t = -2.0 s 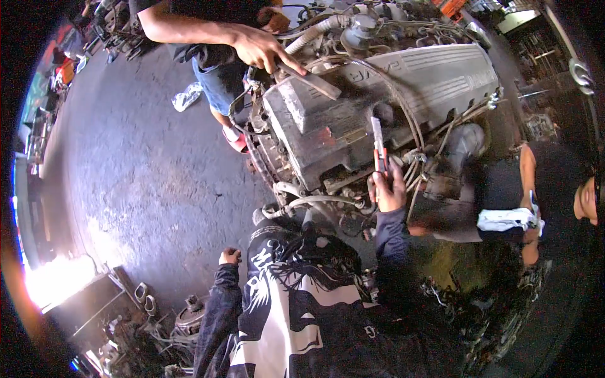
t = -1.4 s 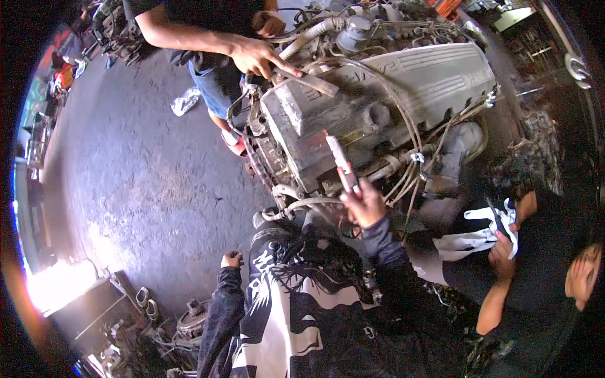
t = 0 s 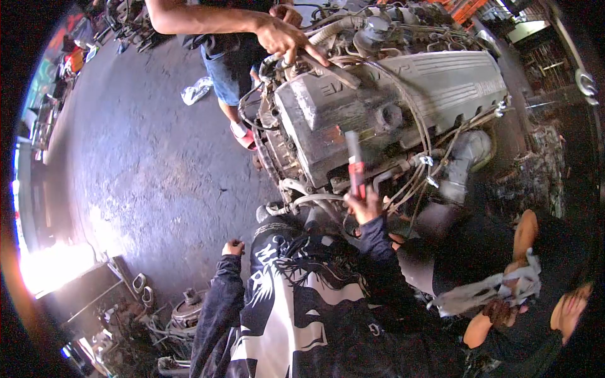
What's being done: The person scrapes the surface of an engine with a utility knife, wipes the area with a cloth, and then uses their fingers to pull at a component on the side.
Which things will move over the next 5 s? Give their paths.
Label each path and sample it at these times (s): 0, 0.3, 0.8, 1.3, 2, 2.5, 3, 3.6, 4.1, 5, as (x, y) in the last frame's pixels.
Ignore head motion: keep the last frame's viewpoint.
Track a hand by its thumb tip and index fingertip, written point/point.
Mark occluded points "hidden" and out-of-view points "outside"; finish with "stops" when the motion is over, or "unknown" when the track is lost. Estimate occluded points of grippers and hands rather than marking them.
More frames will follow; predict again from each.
orange utility knife: (356, 170) (358, 179) (349, 187) (363, 183) (352, 164) (348, 158) (348, 157) (358, 160) (348, 164) (357, 167)
left hand: (243, 242)/(242, 244) (244, 245)/(242, 245) (234, 246)/(233, 247) (226, 230)/(224, 230) (232, 269)/(230, 269) (240, 273)/(236, 273) (247, 267)/(243, 266) (246, 261)/(242, 261) stops
right hand: (346, 198)/(353, 196) (344, 198)/(352, 199) (342, 198)/(348, 198) (345, 198)/(351, 197) (337, 181)/(347, 182) (332, 174)/(339, 174) (337, 171)/(345, 174) (339, 172)/(342, 175) (336, 178)/(345, 177) (348, 179)/(355, 180)

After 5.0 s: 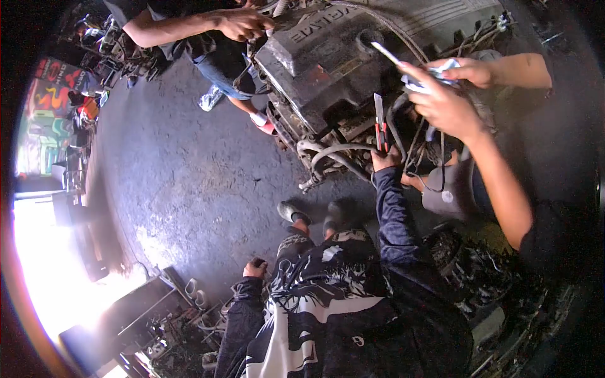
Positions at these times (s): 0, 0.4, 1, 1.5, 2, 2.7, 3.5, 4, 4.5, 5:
orange utility knife: (381, 130) (356, 138) (356, 137) (356, 134) (354, 131) (356, 132) (350, 139) (353, 132) (355, 131) (360, 135)
right hand: (373, 148)/(382, 148) (353, 156)/(365, 150) (350, 140)/(350, 143) (348, 133)/(349, 141) (347, 131)/(347, 137) (346, 132)/(347, 137) (341, 137)/(345, 141) (343, 131)/(348, 133) (346, 131)/(347, 137) (351, 137)/(352, 145)

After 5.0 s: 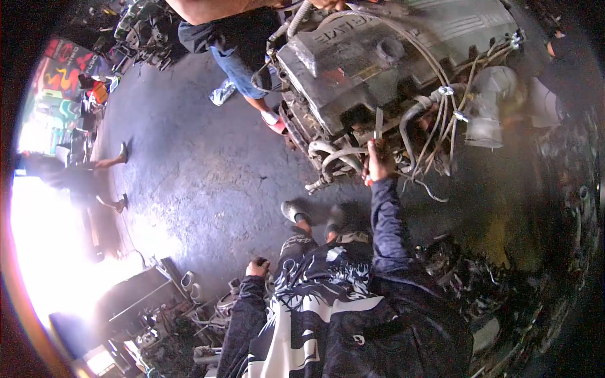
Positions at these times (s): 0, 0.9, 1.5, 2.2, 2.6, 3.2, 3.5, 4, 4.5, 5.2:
orange utility knife: (378, 142) (406, 127) (423, 121) (412, 97) (410, 97) (412, 93) (416, 92) (407, 97) (409, 96) (396, 104)
left hand: (268, 262)/(266, 261) (295, 215)/(292, 213) (394, 114)/(399, 109) (387, 105)/(394, 99) (387, 103)/(394, 97) (390, 101)/(398, 96) (391, 99)/(400, 95) (386, 104)/(393, 101) (385, 104)/(392, 101) (376, 112)/(385, 107)
right hand: (370, 142)/(370, 150) (399, 130)/(406, 131) (432, 131)/(424, 111) (426, 97)/(410, 86) (426, 94)/(408, 85) (427, 92)/(411, 81) (431, 91)/(414, 80) (423, 97)/(408, 86) (422, 96)/(408, 86) (414, 100)/(397, 92)

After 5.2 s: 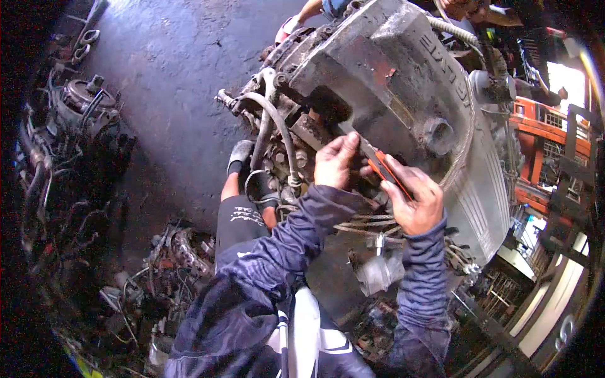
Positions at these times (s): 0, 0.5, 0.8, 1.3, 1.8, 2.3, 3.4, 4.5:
orange utility knife: (378, 163) (358, 193) (345, 192) (340, 173) (340, 172) (342, 170) (341, 166) (348, 163)
left hand: (353, 138)/(363, 147) (359, 156)/(365, 163) (354, 156)/(356, 164) (353, 148)/(354, 154) (353, 147)/(352, 156) (351, 143)/(350, 156) (350, 138)/(350, 149) (354, 136)/(353, 147)
right hand: (392, 186)/(396, 160) (347, 217)/(352, 198) (351, 199)/(343, 194) (351, 161)/(343, 160) (352, 158)/(348, 159) (353, 157)/(349, 157) (350, 154)/(346, 155) (358, 150)/(352, 155)

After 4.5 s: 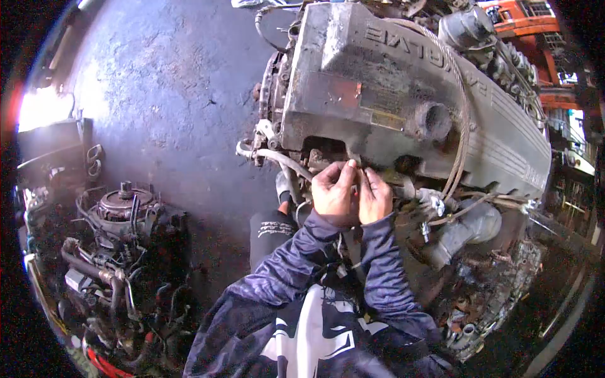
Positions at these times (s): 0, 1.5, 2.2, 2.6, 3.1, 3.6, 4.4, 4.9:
orange utility knife: (358, 187) (309, 300) hidden (269, 267) (217, 275) (91, 275) (174, 267) (210, 260)
left hand: (353, 164)/(357, 171) (197, 293)/(202, 285) (127, 217)/(130, 216) (139, 230)/(139, 229) (103, 171)/(107, 156) (131, 209)/(134, 192) (136, 223)/(138, 220) (144, 221)/(146, 218)
right hand: (362, 172)/(361, 176) (308, 289)/(303, 289) unknown

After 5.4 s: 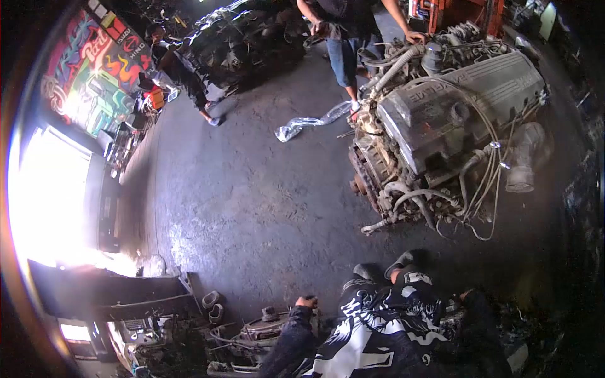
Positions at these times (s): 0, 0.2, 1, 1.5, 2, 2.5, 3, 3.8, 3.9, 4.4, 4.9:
orange utility knife: (452, 275) (460, 289) hidden hidden hidden (482, 249) (477, 239) (465, 172) (464, 171) stops
left hand: (317, 297)/(316, 298) (317, 279)/(316, 279) (340, 290)/(336, 293) (357, 179)/(341, 156) (406, 176)/(399, 165) (359, 237)/(354, 231) (373, 220)/(369, 210) (455, 173)/(453, 176) (458, 168)/(457, 172) (454, 164)/(452, 168) (454, 160)/(454, 164)
right hand: (451, 295)/(458, 290) (451, 290)/(456, 285) (458, 261)/(461, 254) (465, 268)/(467, 261) (470, 273)/(472, 264) (477, 254)/(479, 241) (473, 245)/(474, 228) (464, 177)/(462, 161) (464, 178)/(462, 163) (463, 180)/(460, 170) (463, 180)/(461, 170)

